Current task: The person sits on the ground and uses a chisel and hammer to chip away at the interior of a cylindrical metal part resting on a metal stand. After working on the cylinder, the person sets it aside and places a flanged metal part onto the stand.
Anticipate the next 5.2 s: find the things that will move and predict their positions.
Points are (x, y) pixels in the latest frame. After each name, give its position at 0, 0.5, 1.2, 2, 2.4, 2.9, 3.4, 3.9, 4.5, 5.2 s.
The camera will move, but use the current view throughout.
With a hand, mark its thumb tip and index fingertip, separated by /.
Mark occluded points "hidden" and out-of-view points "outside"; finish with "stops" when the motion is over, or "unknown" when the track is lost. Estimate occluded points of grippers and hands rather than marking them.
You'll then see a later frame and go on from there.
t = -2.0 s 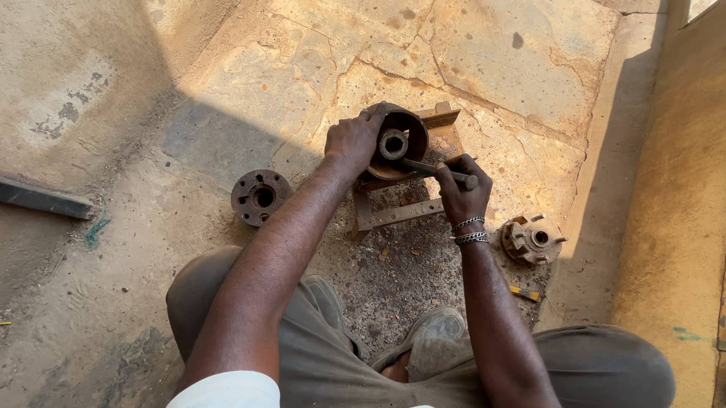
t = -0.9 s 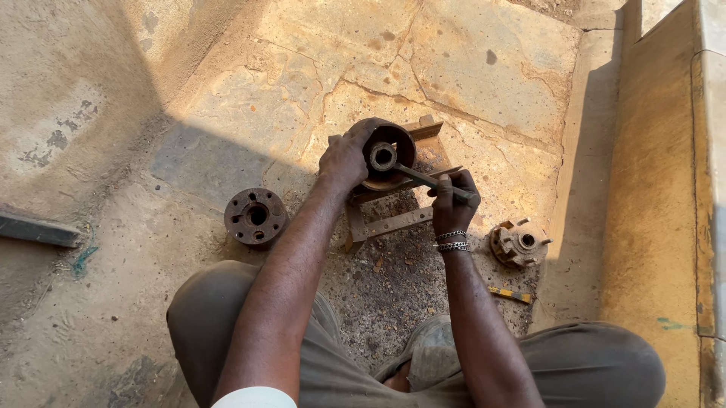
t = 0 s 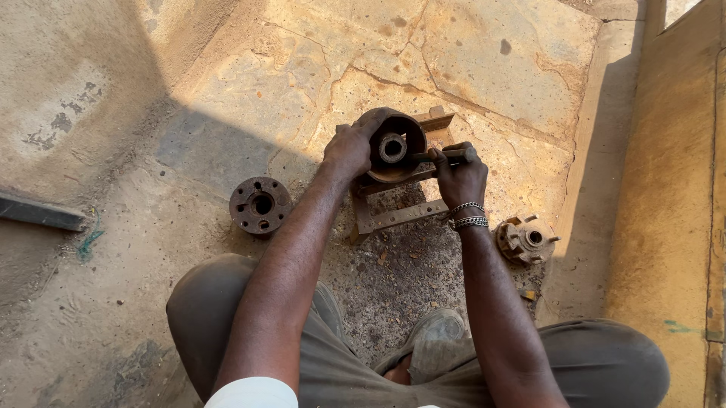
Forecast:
green steel chisel: (440, 156) (433, 138) (447, 159) (456, 165) (440, 163) (434, 157) (438, 154) (437, 155) (430, 157) (437, 166)
right hand: (433, 154)/(445, 158) (429, 136)/(435, 141) (454, 139)/(461, 141) (477, 153)/(481, 155) (444, 157)/(446, 158) (431, 160)/(436, 157) (436, 159)/(438, 157) (442, 155)/(446, 155) (426, 156)/(432, 151) (453, 159)/(458, 156)

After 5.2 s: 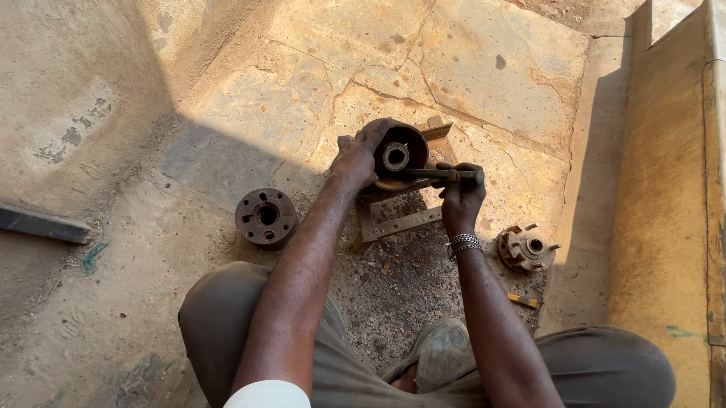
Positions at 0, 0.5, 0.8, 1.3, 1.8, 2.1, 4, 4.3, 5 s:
green steel chisel: (439, 173) (447, 172) (441, 170) (441, 172) (440, 178) (443, 184) (431, 180) (430, 185) (436, 189)
left hand: (370, 177)/(381, 118) (366, 173)/(380, 119) (375, 180)/(382, 118) (391, 178)/(384, 116) (392, 186)/(382, 121) (399, 184)/(386, 124) unknown
right hand: (454, 167)/(459, 164) (464, 165)/(465, 167) (455, 165)/(456, 166) (458, 172)/(459, 170) (451, 176)/(454, 174) (451, 183)/(455, 179) (443, 183)/(446, 176) (442, 188)/(447, 181) (447, 197)/(449, 190)

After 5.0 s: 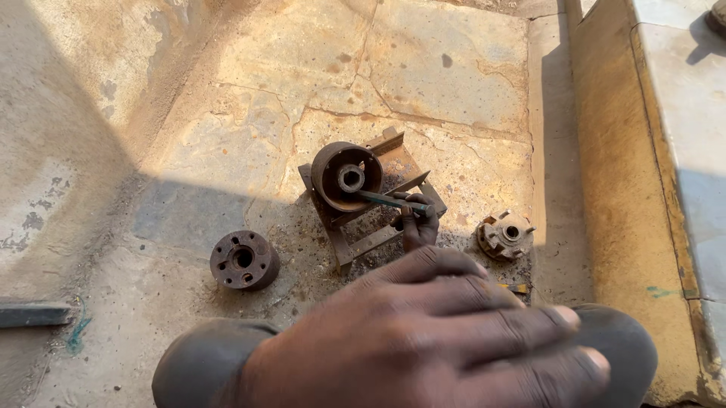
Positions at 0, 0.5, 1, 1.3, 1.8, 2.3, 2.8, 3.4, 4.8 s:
rusty hollow metal cylinder: (347, 177) (350, 172) (351, 175) (351, 174) (353, 167) (353, 162) (352, 172) (353, 172) (348, 178)
green steel chisel: (394, 201) (394, 189) (389, 185) (390, 179) (388, 169) (392, 165) (404, 167) (392, 185) (382, 172)
right hand: (405, 206)/(407, 199) (407, 193)/(409, 188) (397, 178)/(400, 177) (398, 173)/(401, 173) (397, 164)/(400, 164) (400, 158)/(405, 158) (393, 149)/(399, 149) (394, 177)/(400, 174) (380, 167)/(384, 164)

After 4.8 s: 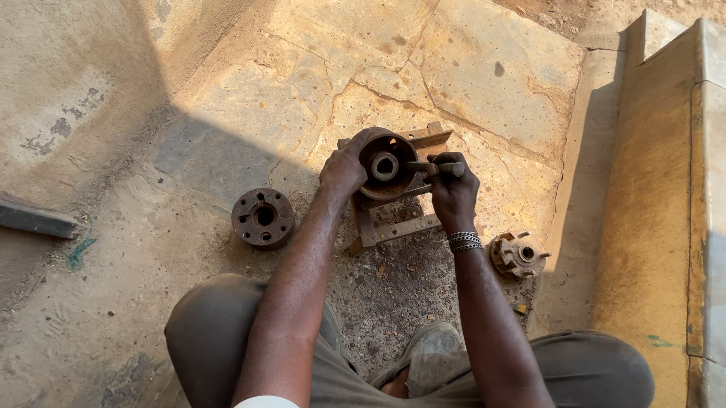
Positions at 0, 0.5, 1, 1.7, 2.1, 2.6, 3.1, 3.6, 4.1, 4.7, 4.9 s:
green steel chisel: (432, 168) (422, 134) (408, 130) (450, 168) (482, 176) (426, 134) (434, 131) (457, 145) (450, 158) (440, 147) (430, 151)
left hand: (353, 168)/(362, 127) (372, 180)/(376, 130) (368, 186)/(371, 131) (373, 184)/(362, 133) (395, 171)/(380, 131) (373, 135)/(377, 127) stops
right hand: (432, 162)/(436, 160) (427, 127)/(436, 127) (413, 122)/(423, 121) (465, 164)/(469, 162) (503, 176)/(511, 172) (432, 136)/(447, 124) (449, 118)/(462, 113) (467, 142)/(482, 139) (464, 153)/(479, 149) (443, 129)/(455, 124) (440, 135)/(452, 133)

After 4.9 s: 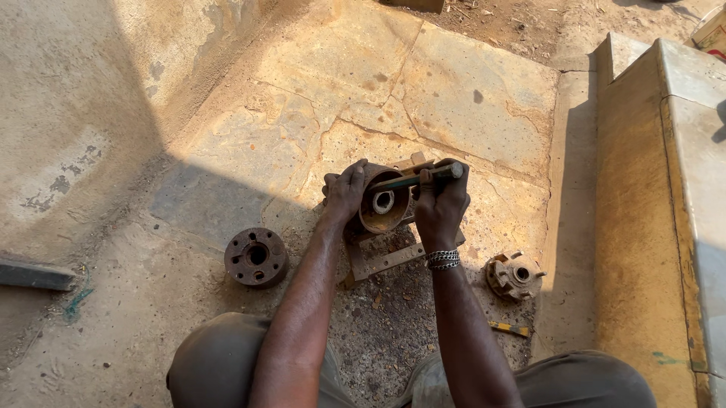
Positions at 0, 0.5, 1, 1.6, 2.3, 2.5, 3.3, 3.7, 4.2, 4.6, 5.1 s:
green steel chisel: (414, 179) (421, 180) (406, 189) (411, 214) (402, 234) (396, 239) (387, 239) (385, 230) (385, 230) (380, 231) (389, 190)
left hand: (358, 164)/(364, 160) (359, 166)/(365, 161) (365, 167)/(366, 165) (371, 184)/(354, 161) (364, 174)/(347, 161) (362, 172)/(346, 161) (348, 166)/(346, 161) stops
right hand: (422, 164)/(433, 161) (434, 167)/(443, 167) (415, 191)/(425, 184) (416, 209)/(427, 198) (398, 246)/(410, 242) (395, 252)/(406, 247) (379, 248)/(388, 241) (381, 248)/(391, 242) (378, 247)/(390, 242) (374, 244)/(385, 238) (383, 190)/(394, 188)

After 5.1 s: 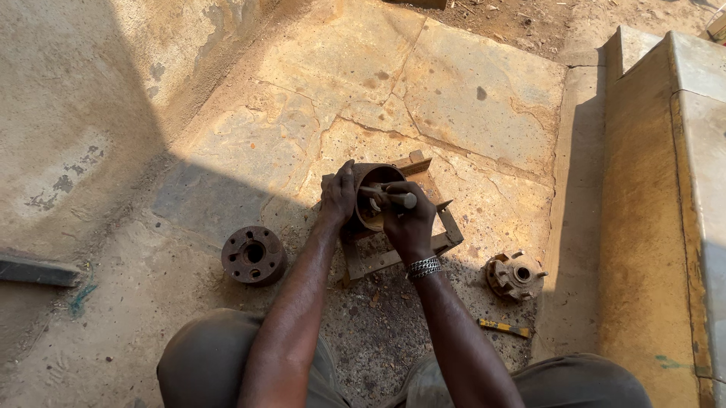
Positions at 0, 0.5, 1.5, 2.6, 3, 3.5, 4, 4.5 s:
green steel chisel: (386, 196) (383, 174) (384, 178) (389, 238) (381, 239) (376, 249) (374, 245) (407, 242)
left hand: (347, 171)/(349, 164) (347, 172)/(350, 165) (346, 173)/(350, 166) (344, 173)/(347, 167) (346, 171)/(348, 164) (343, 173)/(346, 166) (342, 172)/(345, 164) (342, 174)/(341, 177)
right hand: (380, 196)/(391, 194) (381, 166)/(391, 167) (384, 172)/(395, 174) (380, 246)/(387, 237) (375, 266)/(379, 258) (372, 264)/(377, 255) (371, 263)/(375, 253) (408, 250)/(417, 245)

